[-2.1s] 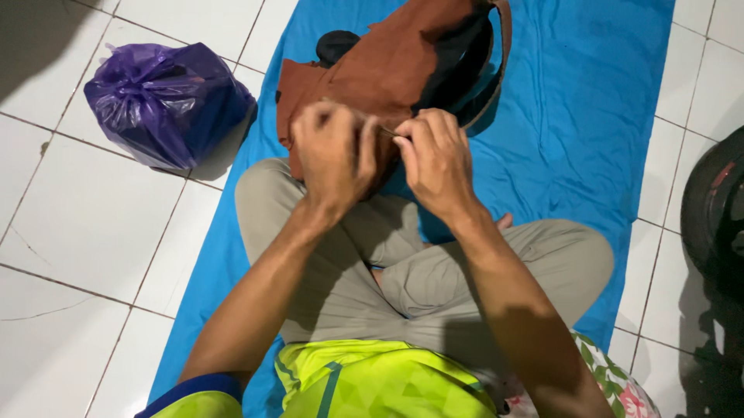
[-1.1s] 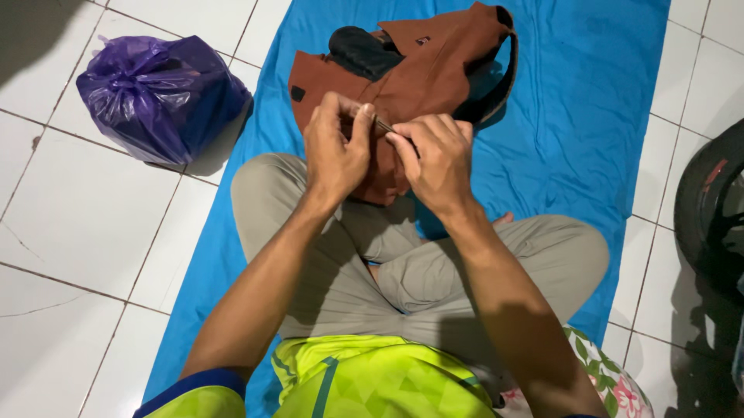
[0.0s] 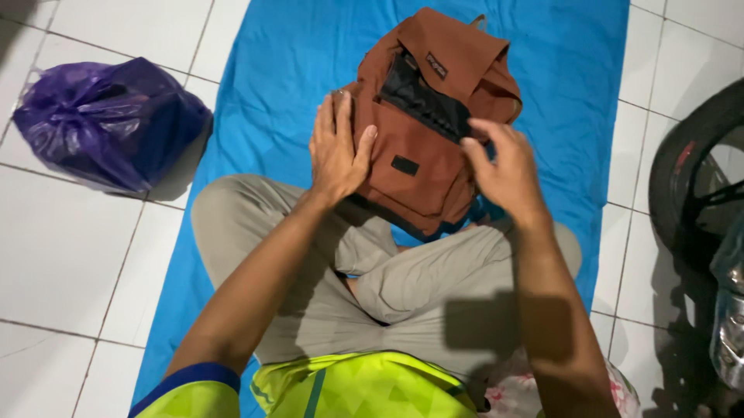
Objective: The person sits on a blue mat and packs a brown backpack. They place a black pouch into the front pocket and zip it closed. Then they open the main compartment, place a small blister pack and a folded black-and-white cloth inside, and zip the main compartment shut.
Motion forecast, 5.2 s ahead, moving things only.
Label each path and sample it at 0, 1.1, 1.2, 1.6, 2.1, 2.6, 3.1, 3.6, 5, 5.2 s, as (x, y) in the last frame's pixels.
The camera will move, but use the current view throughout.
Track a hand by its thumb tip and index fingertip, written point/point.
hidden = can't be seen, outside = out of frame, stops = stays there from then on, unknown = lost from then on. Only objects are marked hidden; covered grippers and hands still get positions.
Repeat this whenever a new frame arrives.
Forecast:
brown backpack: (428, 122) (445, 140) (441, 141) (436, 140) (425, 138) (390, 113) (366, 120) (368, 123) (376, 123) (383, 122)
left hand: (373, 129)/(344, 92) (378, 135)/(367, 118) (380, 130)/(370, 115) (376, 126)/(373, 128) (369, 121)/(370, 125) (347, 128)/(346, 125) (368, 157)/(363, 155) (374, 164)/(369, 164) (385, 186)/(378, 178) (389, 182)/(384, 177)
right hand: (466, 143)/(473, 122) (405, 128)/(397, 102) (395, 129)/(393, 109) (381, 131)/(386, 124) (393, 119)/(391, 112) (354, 144)/(361, 136) (381, 172)/(384, 155) (388, 177)/(391, 172) (412, 171)/(404, 172) (420, 173)/(416, 175)

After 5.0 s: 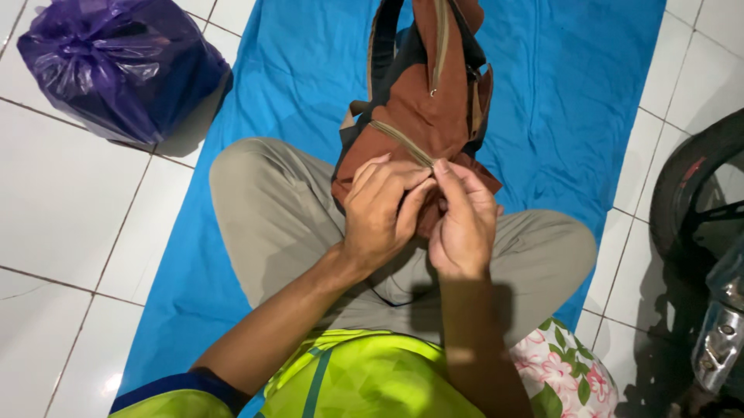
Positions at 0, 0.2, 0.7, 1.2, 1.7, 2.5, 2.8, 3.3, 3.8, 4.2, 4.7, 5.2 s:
brown backpack: (421, 110) (429, 111) (429, 112) (421, 114) (421, 116) (415, 119) (413, 119) (408, 118) (418, 125) (419, 129) stops
left hand: (426, 183)/(422, 174) (432, 180)/(429, 174) (429, 158)/(421, 154) (418, 149)/(412, 146) (418, 149)/(404, 154) (409, 156)/(402, 161) (407, 159)/(401, 160) (407, 163)/(398, 162) (384, 140)/(374, 146) (366, 132)/(360, 139) (368, 217)/(393, 170) (378, 217)/(378, 192)
right hand: (446, 167)/(437, 166) (455, 170)/(450, 171) (462, 155)/(460, 154) (439, 154)/(441, 141) (438, 162)/(437, 153) (422, 176)/(437, 167) (415, 179)/(424, 160) (418, 174)/(422, 166) (434, 189)/(439, 185) (443, 188)/(440, 178) (415, 196)/(419, 156) (411, 204)/(414, 167)

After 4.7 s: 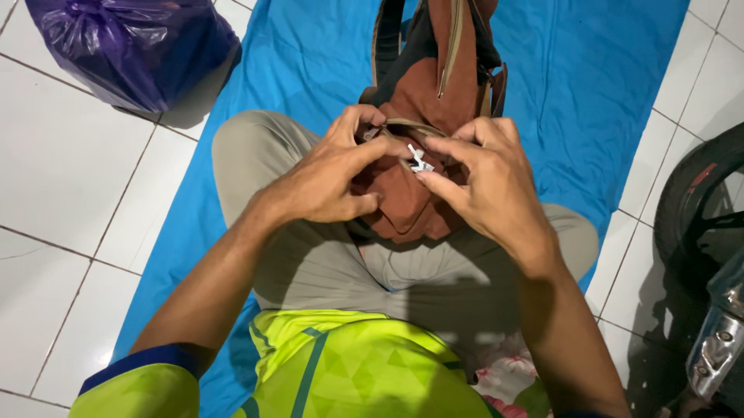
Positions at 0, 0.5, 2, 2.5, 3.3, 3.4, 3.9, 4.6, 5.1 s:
small blue-green sachet pack: hidden hidden (438, 152) (434, 136) (438, 148) (436, 137) (441, 143) (447, 155) (444, 160)
left hand: (374, 198)/(403, 151) (384, 199)/(386, 173) (391, 217)/(391, 191) (418, 154)/(412, 149) (415, 153)/(418, 107) (413, 144)/(415, 110) (420, 147)/(416, 137) (425, 153)/(429, 147) (422, 149)/(425, 150)
right hand: (423, 179)/(430, 138) (418, 187)/(423, 150) (465, 130)/(468, 123) (453, 139)/(468, 96) (474, 162)/(459, 151) (477, 150)/(498, 108) (459, 144)/(481, 101) (446, 150)/(466, 114) (437, 158)/(453, 123)

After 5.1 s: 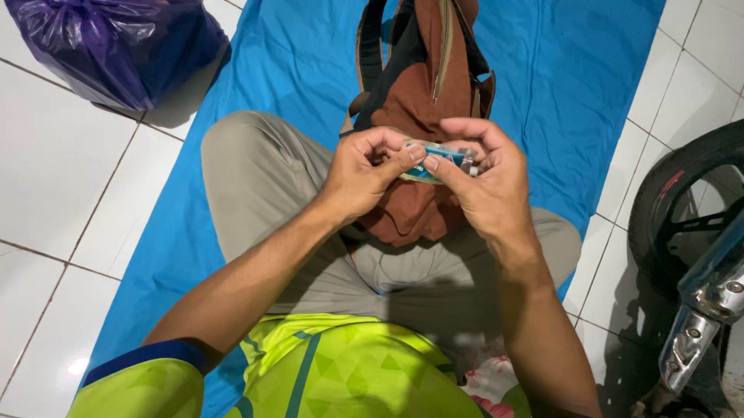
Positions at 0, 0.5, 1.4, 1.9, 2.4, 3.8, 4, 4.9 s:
brown backpack: (422, 113) (422, 113) (420, 115) (425, 115) (425, 107) (401, 106) (400, 111) (427, 72)
black-and-white striped plastic bag: (401, 174) (401, 174) (401, 174) (401, 174) (401, 174) (403, 145) (448, 123) (459, 109)
left hand: (415, 152)/(417, 152) (415, 157)/(414, 148) (417, 188)/(407, 151) (409, 207)/(401, 164) (402, 213)/(388, 194) (398, 219)/(383, 202) (398, 219)/(380, 201) (422, 157)/(397, 123)
right hand: (430, 160)/(445, 127) (436, 162)/(450, 128) (480, 174)/(460, 173) (457, 171)/(451, 177) (424, 173)/(399, 151) (448, 174)/(448, 164) (483, 144)/(495, 138) (485, 132)/(496, 117)

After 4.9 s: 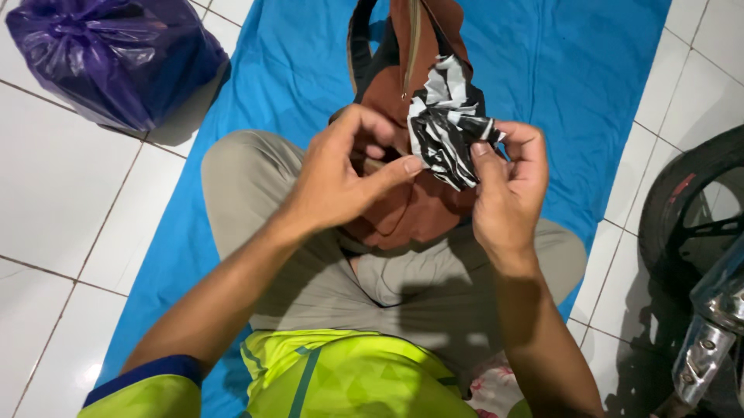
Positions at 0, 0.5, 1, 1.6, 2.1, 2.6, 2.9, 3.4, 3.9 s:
black-and-white striped plastic bag: (449, 125) (437, 124) (429, 152) (450, 157) (453, 159) (433, 149) (426, 175) (424, 181) (397, 188)
left hand: (416, 172)/(392, 139) (415, 156)/(405, 94) (407, 141)/(403, 128) (443, 199)/(437, 130) (427, 178)/(428, 130) (410, 134)/(396, 138) (409, 140)/(413, 137) (404, 146)/(418, 136) (393, 140)/(427, 148)
right hand: (481, 146)/(491, 131) (486, 139)/(489, 139) (438, 183)/(456, 127) (465, 148)/(473, 141) (463, 160)/(477, 144) (470, 155)/(480, 120) (488, 135)/(495, 109) (513, 121)/(515, 91) (437, 161)/(446, 81)

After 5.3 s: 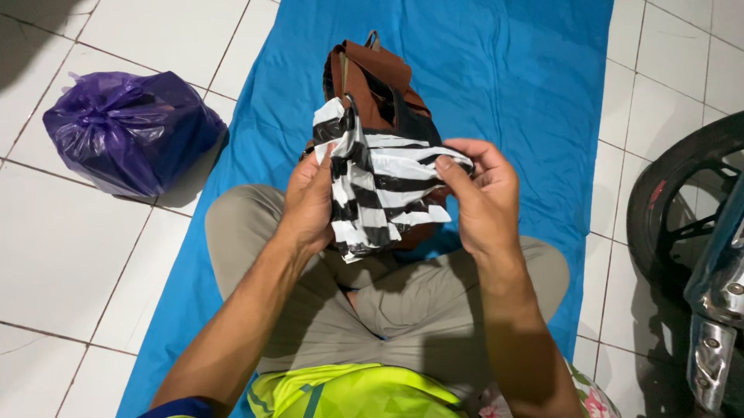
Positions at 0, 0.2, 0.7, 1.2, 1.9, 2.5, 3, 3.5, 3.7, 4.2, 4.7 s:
black-and-white striped plastic bag: (374, 180) (358, 166) (377, 161) (406, 159) (379, 207) (375, 212) (375, 195) (378, 194) (378, 195) (371, 194) (369, 194)
left hand: (333, 146)/(356, 149) (320, 142)/(340, 138) (346, 158)/(339, 135) (366, 195)/(354, 153) (344, 195)/(360, 186) (328, 233)/(362, 203) (360, 233)/(351, 198) (355, 183)/(341, 175) (355, 186)/(340, 181) (344, 174)/(333, 182) (347, 236)/(360, 194)
right hand: (441, 161)/(445, 145) (485, 154)/(498, 134) (382, 224)/(392, 179) (442, 179)/(441, 154) (409, 197)/(397, 186) (420, 238)/(394, 211) (407, 202)/(407, 196) (401, 185)/(412, 174) (403, 189)/(415, 179) (383, 216)/(378, 194) (381, 227)/(382, 196)

